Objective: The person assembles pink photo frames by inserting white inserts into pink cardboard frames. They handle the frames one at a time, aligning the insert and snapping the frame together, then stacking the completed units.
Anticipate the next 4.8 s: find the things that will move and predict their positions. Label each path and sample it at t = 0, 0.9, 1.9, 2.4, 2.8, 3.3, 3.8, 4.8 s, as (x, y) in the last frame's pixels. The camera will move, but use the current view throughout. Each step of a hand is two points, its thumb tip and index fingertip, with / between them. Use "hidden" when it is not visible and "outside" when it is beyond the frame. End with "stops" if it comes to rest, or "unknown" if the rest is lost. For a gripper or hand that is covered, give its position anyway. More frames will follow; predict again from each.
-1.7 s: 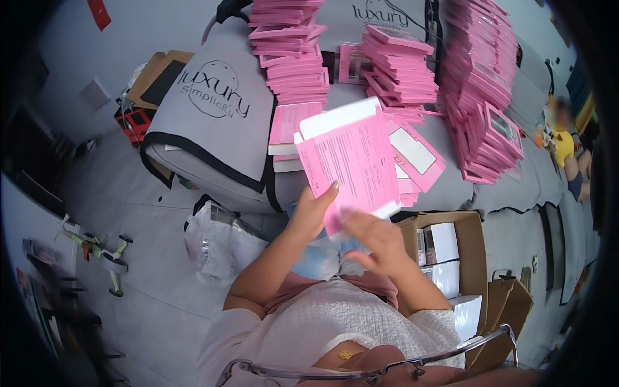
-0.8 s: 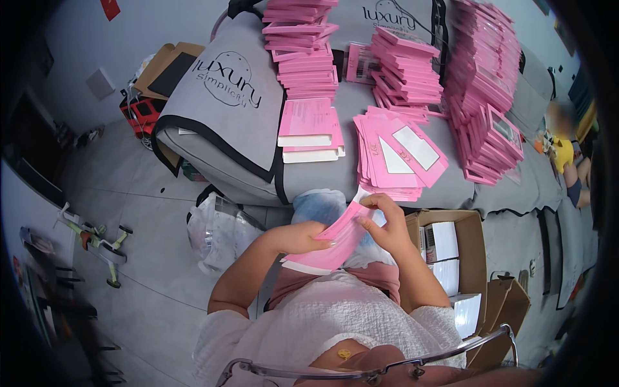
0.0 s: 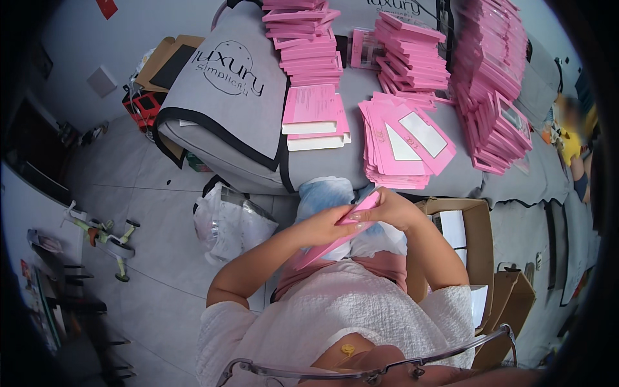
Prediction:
pink cardboard window box: (339, 232) (304, 165) (313, 201) (308, 201) (314, 220) (296, 220) (308, 105) (308, 105)
left hand: (357, 227)/(361, 214) (278, 185)/(293, 171) (293, 219)/(307, 209) (309, 220)/(316, 214) (310, 242)/(311, 236) (287, 237)/(287, 230) (271, 178)/(270, 166) (322, 197)/(334, 197)
right hand: (354, 217)/(354, 215) (344, 222)/(381, 189) (333, 231)/(367, 198) (333, 228)/(362, 197) (305, 237)/(296, 221) (335, 212)/(337, 198) (356, 113)/(368, 101) (444, 140)/(446, 144)

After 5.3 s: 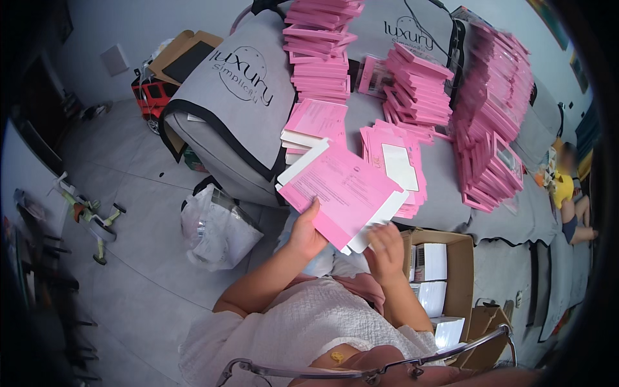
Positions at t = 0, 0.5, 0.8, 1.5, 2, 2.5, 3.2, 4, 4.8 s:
pink cardboard window box: (340, 195) (336, 206) (322, 204) (327, 194) (361, 220) (360, 231) (332, 235) (298, 224) (309, 117)
left hand: (315, 196)/(332, 190) (321, 210)/(340, 208) (325, 224)/(329, 205) (328, 224)/(330, 212) (342, 259)/(344, 237) (340, 266)/(341, 234) (311, 242)/(315, 229) (268, 222)/(277, 217) (362, 216)/(366, 200)
right hand: (364, 247)/(367, 235) (334, 251)/(361, 216) (347, 237)/(373, 209) (336, 240)/(360, 210) (367, 250)/(378, 198) (356, 256)/(356, 244) (296, 246)/(296, 224) (329, 234)/(329, 231) (415, 192)/(427, 198)

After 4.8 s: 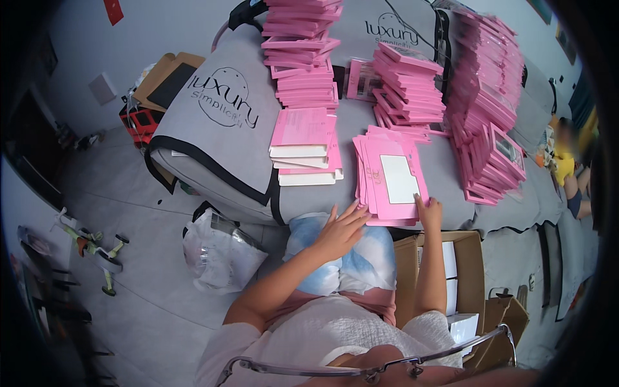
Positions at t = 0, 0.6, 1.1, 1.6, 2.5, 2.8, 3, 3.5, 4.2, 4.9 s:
pink cardboard window box: (397, 180) (382, 194) (358, 256) (366, 253) (329, 206) (330, 221) (323, 223) (317, 231) (303, 251) (302, 220)
left hand: (364, 231)/(367, 214) (365, 206)/(366, 192) (342, 261)/(352, 241) (362, 267)/(367, 244) (289, 211)/(298, 199) (296, 228)/(303, 217) (292, 233)/(297, 222) (291, 240)/(298, 228) (305, 261)/(307, 251) (284, 227)/(279, 215)
right hand: (417, 196)/(430, 200) (365, 266)/(365, 244) (371, 245)/(377, 240) (363, 259)/(359, 257) (365, 255)/(390, 235) (339, 266)/(373, 229) (339, 270)/(357, 233) (330, 271)/(350, 234) (322, 274)/(326, 250) (343, 234)/(342, 225)

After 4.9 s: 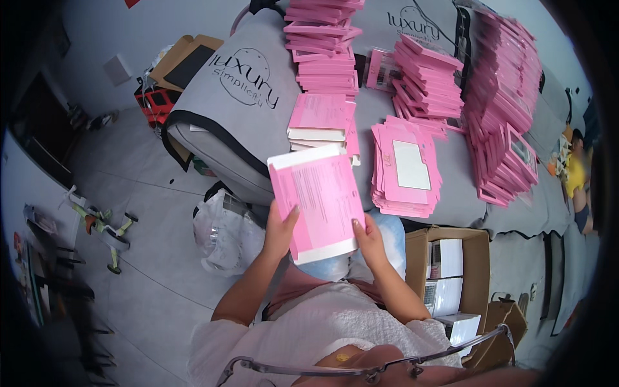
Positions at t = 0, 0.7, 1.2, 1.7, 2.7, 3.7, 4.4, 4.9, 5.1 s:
pink cardboard window box: (317, 203) (319, 114) stops
pink cardboard window box: (408, 164) (406, 166) (416, 176) (402, 205) (367, 222) (335, 198) (335, 198) (325, 240) (316, 243)
left hand: (298, 209)/(294, 197) (335, 157)/(331, 136) (397, 221)/(401, 199) (371, 222)/(377, 208) (358, 240)/(363, 228) (300, 209)/(314, 197) (327, 214)/(327, 195) (312, 248)/(313, 239) (304, 249)/(304, 242)
right hand: (357, 220)/(357, 212) (433, 186)/(444, 182) (440, 206)/(440, 208) (409, 224)/(429, 196) (359, 234)/(365, 227) (341, 250)/(374, 214) (348, 240)/(380, 210) (307, 247)/(303, 227) (322, 231)/(324, 211)

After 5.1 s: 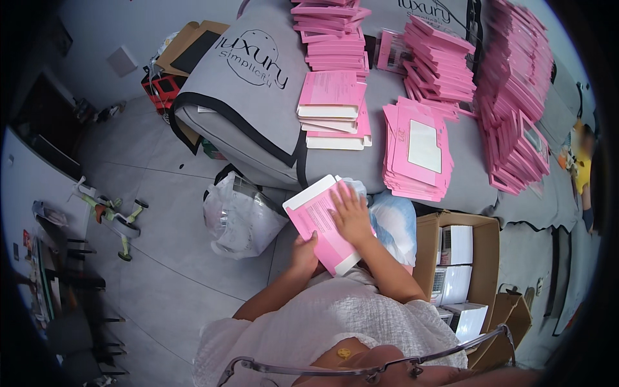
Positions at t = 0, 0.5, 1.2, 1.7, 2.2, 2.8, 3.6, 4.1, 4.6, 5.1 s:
pink cardboard window box: (327, 224) (336, 167) (325, 89) stops
pink cardboard window box: (422, 146) (422, 146) (421, 148) (434, 156) (387, 205) (385, 218) (368, 230) (357, 180) (350, 201) (340, 212)
left hand: (315, 231)/(315, 224) (315, 213)/(311, 199) (387, 201)/(392, 186) (417, 204)/(416, 180) (365, 216)/(369, 208) (377, 235)/(382, 209) (372, 216)/(378, 217) (326, 182)/(335, 171) (317, 211)/(330, 200) (334, 226)/(340, 215)
right hand: (333, 213)/(335, 193) (369, 177)/(370, 178) (443, 173)/(457, 172) (456, 192)/(459, 193) (404, 213)/(420, 190) (377, 222)/(377, 226) (368, 211)/(389, 212) (391, 227)/(410, 212) (354, 250)/(386, 215) (351, 246)/(374, 215)

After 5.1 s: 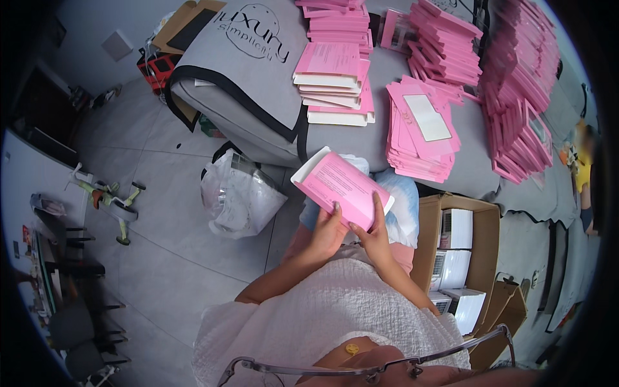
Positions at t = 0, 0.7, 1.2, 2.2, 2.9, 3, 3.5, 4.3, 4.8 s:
pink cardboard window box: (342, 189) (325, 203) (344, 143) (324, 59) stops
pink cardboard window box: (425, 118) (425, 118) (425, 118) (453, 130) (388, 182) (382, 187) (392, 187) (346, 148) (347, 161)
left hand: (336, 204)/(342, 192) (309, 213)/(310, 205) (312, 199)/(316, 194) (371, 177)/(381, 173) (367, 191)/(374, 169) (355, 197)/(370, 170) (384, 206)/(389, 178) (304, 159)/(317, 148) (325, 178)/(333, 160)
right hand: (353, 225)/(377, 194) (343, 196)/(350, 175) (377, 162)/(377, 169) (474, 143)/(481, 141) (403, 168)/(421, 144) (394, 179)/(403, 176) (381, 196)/(385, 200) (370, 211)/(409, 185) (359, 208)/(399, 174)

